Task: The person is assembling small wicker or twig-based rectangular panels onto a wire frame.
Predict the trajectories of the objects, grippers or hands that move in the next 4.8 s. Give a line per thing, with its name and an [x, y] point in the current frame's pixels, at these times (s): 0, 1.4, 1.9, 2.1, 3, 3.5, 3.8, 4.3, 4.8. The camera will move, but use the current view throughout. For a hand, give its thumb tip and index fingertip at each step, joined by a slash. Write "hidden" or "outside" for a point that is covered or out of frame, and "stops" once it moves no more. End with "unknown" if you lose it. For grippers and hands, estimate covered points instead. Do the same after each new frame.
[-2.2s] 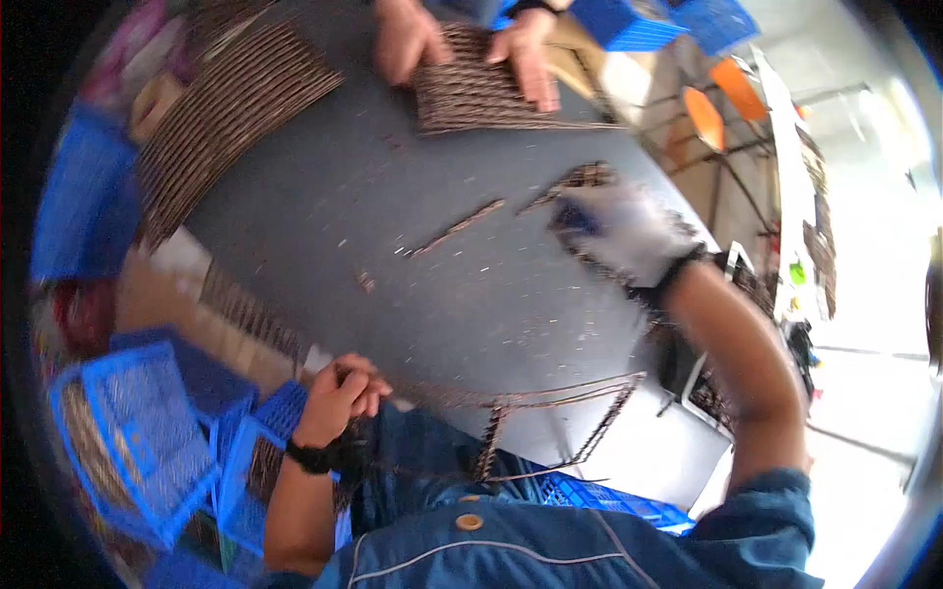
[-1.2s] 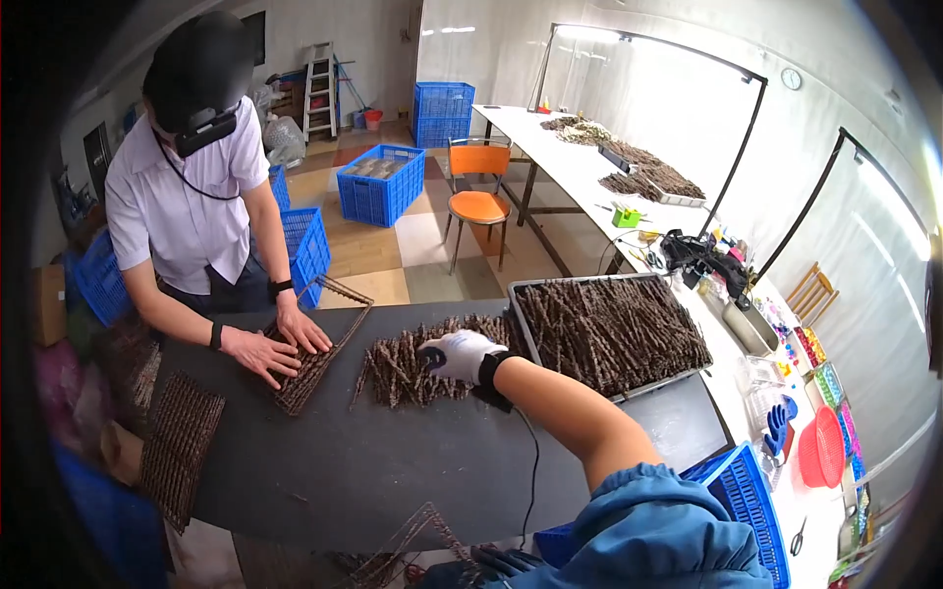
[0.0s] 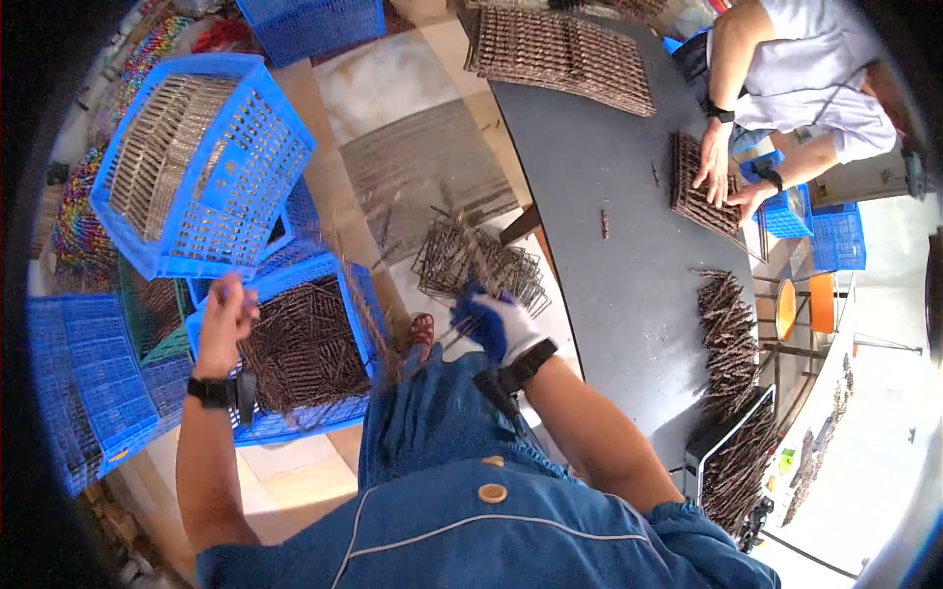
left hand: [233, 281]/[239, 281] [298, 338]/[297, 335] [327, 459]/[319, 455] [356, 459]/[356, 464] [333, 371]/[335, 372] [338, 332]/[323, 334] [340, 330]/[329, 330] [330, 322]/[325, 322] [335, 318]/[335, 316]
right hand: [476, 294]/[466, 290] [886, 374]/[879, 373] [497, 367]/[494, 348] [475, 348]/[483, 339] [365, 290]/[361, 250] [349, 276]/[339, 246] stops

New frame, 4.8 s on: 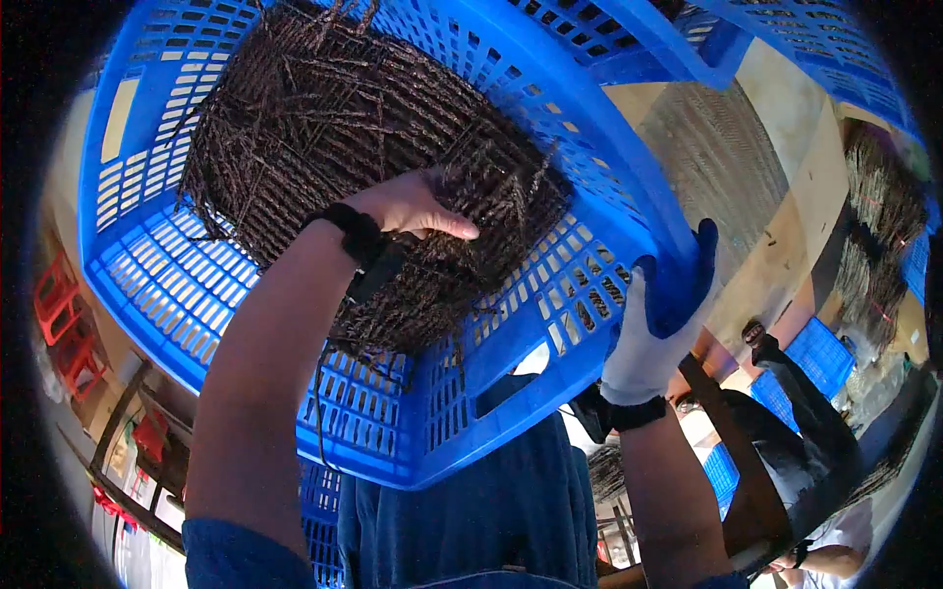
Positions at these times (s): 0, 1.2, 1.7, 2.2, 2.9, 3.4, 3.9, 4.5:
thick bundle of brown twigs: [486, 191] [464, 168] [466, 159] [454, 159] [463, 170] [475, 180] [485, 174] [533, 202]
left hand: [481, 233]/[462, 189] [428, 186]/[393, 162] [437, 179]/[421, 152] [415, 148]/[414, 186] [423, 172]/[421, 201] [426, 228]/[438, 202] [409, 229]/[437, 202] [444, 321]/[458, 276]
right hand: [637, 270]/[710, 236] [426, 209]/[536, 191] [437, 196]/[511, 177] [402, 189]/[516, 180] [412, 211]/[520, 177] [442, 201]/[512, 152] [443, 211]/[530, 181] [487, 219]/[510, 192]

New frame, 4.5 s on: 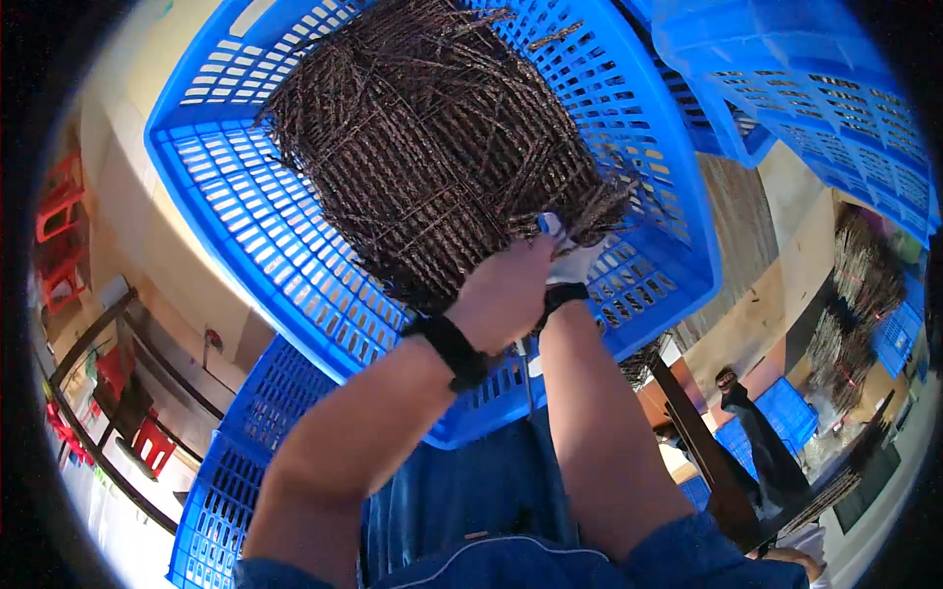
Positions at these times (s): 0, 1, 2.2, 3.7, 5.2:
thick bundle of brown twigs: [586, 218] [581, 245] [570, 315] outside outside
tangled wire frames with twig crosspieces: hidden [520, 212] [518, 185] [552, 207] [552, 207]
left hand: [533, 284]/[550, 251] [456, 237]/[470, 219] [432, 216]/[437, 184] outside outside
right hand: [561, 219]/[570, 205] [583, 239]/[565, 235] [573, 289]/[550, 290] outside outside

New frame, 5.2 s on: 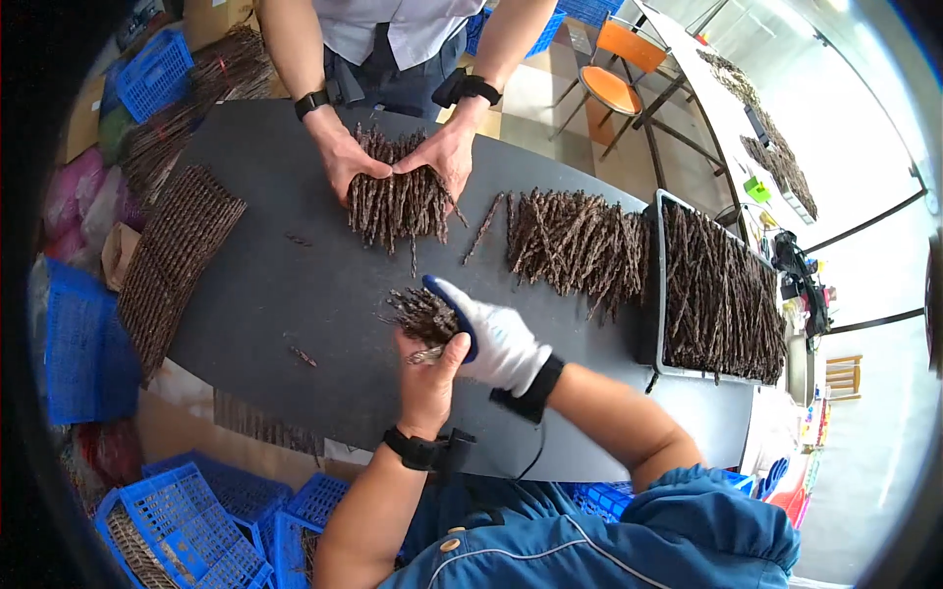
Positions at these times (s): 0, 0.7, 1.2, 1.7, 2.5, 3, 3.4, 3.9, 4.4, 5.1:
thick bundle of brown twigs: [424, 317] [517, 252] hidden hidden hidden hidden hidden hidden hidden hidden
tangled wire frames with twig crosspieces: [323, 563] [323, 563] [323, 563] [323, 563] [339, 552] outside outside outside outside outside
small handful of brown twigs: hidden hidden hidden hidden [387, 561] outside outside outside outside outside
a few long brown twigs: hidden hidden hidden hidden [313, 506] [292, 568] [296, 565] [311, 552] [273, 577] [268, 571]
left hand: [461, 339]/[434, 307] [518, 289]/[474, 243] [524, 336]/[508, 296] [387, 553]/[393, 551] [381, 554]/[384, 550] outside outside outside outside outside
right hand: [445, 360]/[440, 277] [516, 226]/[481, 233] [573, 221]/[523, 189] [338, 508]/[307, 476] [337, 522]/[332, 511] [311, 578]/[305, 573] [301, 574]/[301, 569] [303, 545]/[321, 550] [274, 573]/[291, 583] [288, 576]/[265, 563]

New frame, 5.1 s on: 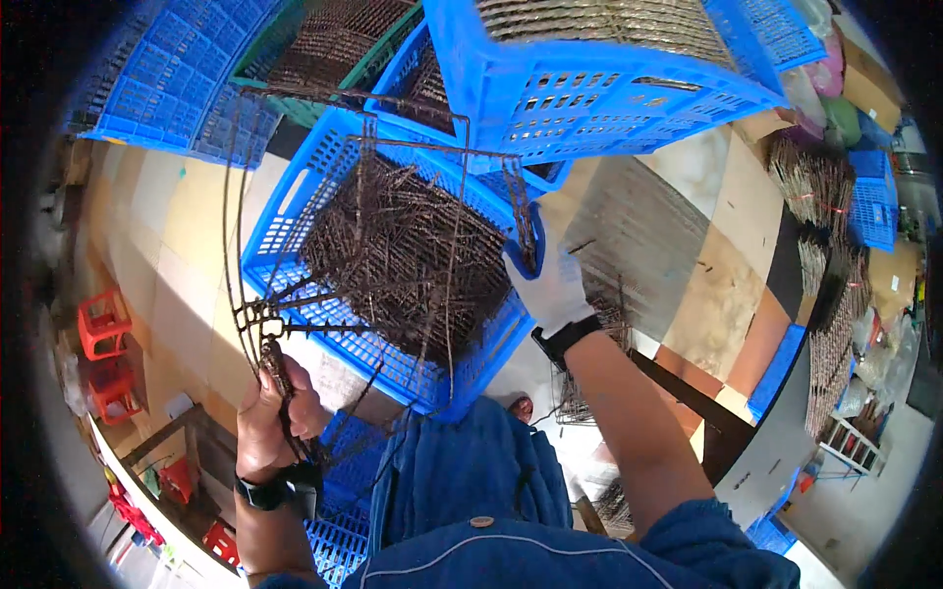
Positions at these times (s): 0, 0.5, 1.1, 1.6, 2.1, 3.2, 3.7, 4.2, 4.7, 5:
tangled wire frames with twig crosspieces: [361, 287] [295, 300] [761, 499] outside [704, 529] [715, 542] [720, 547] [720, 541] [717, 540] [705, 540]
small handful of brown twigs: [280, 383] hidden hidden outside [702, 472] [687, 492] [683, 502] [668, 521] [673, 562] outside
a few long brown twigs: [520, 214] hidden hidden outside outside hidden hidden hidden hidden hidden
a few short brown twigs: [367, 184] hidden hidden outside [714, 531] [723, 535] [724, 537] [724, 532] stops
left hand: [256, 366]/[296, 382] [236, 366]/[267, 365] outside outside [726, 478]/[714, 488] [709, 502]/[699, 503] [702, 507]/[698, 508] [694, 504]/[690, 507] [696, 504]/[691, 503] [700, 494]/[696, 495]
right hand: [509, 259]/[536, 218] [509, 346]/[517, 295] [748, 538]/[762, 519] outside outside outside [693, 530]/[692, 526] [674, 518]/[677, 516] [680, 560]/[683, 558] outside

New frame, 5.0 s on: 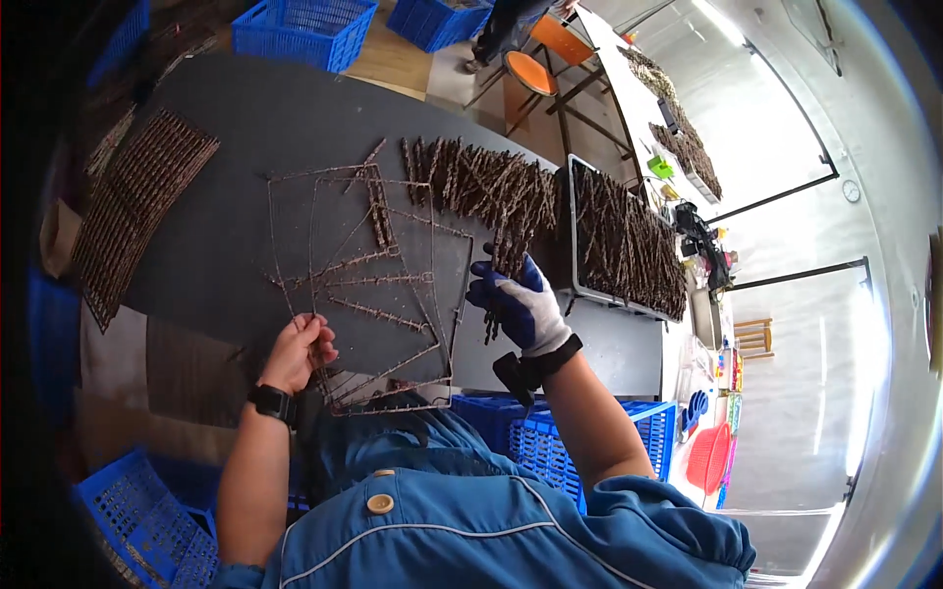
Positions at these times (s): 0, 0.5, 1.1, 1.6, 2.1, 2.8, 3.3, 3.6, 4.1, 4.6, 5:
tangled wire frames with twig crosspieces: [368, 284] [359, 291] [366, 284] [360, 297] [380, 315] [277, 287] [174, 313] [168, 362] [197, 414] [162, 554] [173, 577]
small handful of brown twigs: [505, 268] [545, 194] hidden hidden hidden hidden hidden hidden hidden hidden hidden
a few short brown twigs: [379, 209] [367, 215] [375, 214] [397, 245] [450, 281] [409, 207] [542, 258] hidden hidden hidden hidden
left hand: [316, 317]/[320, 321] [305, 345]/[296, 335] [305, 332]/[300, 317] [288, 342]/[295, 351] [258, 356]/[261, 368] [155, 328]/[165, 345] [115, 440]/[106, 420] [126, 502]/[112, 482] [202, 571]/[214, 581] outside unknown
right hand: [498, 280]/[492, 249] [561, 182]/[544, 170] [540, 174]/[524, 145] [465, 282]/[476, 258] [470, 238]/[434, 209] [424, 215]/[367, 207] [562, 267]/[552, 251] [552, 228]/[542, 225] [532, 230]/[518, 211] [346, 454]/[324, 421] [307, 556]/[193, 442]

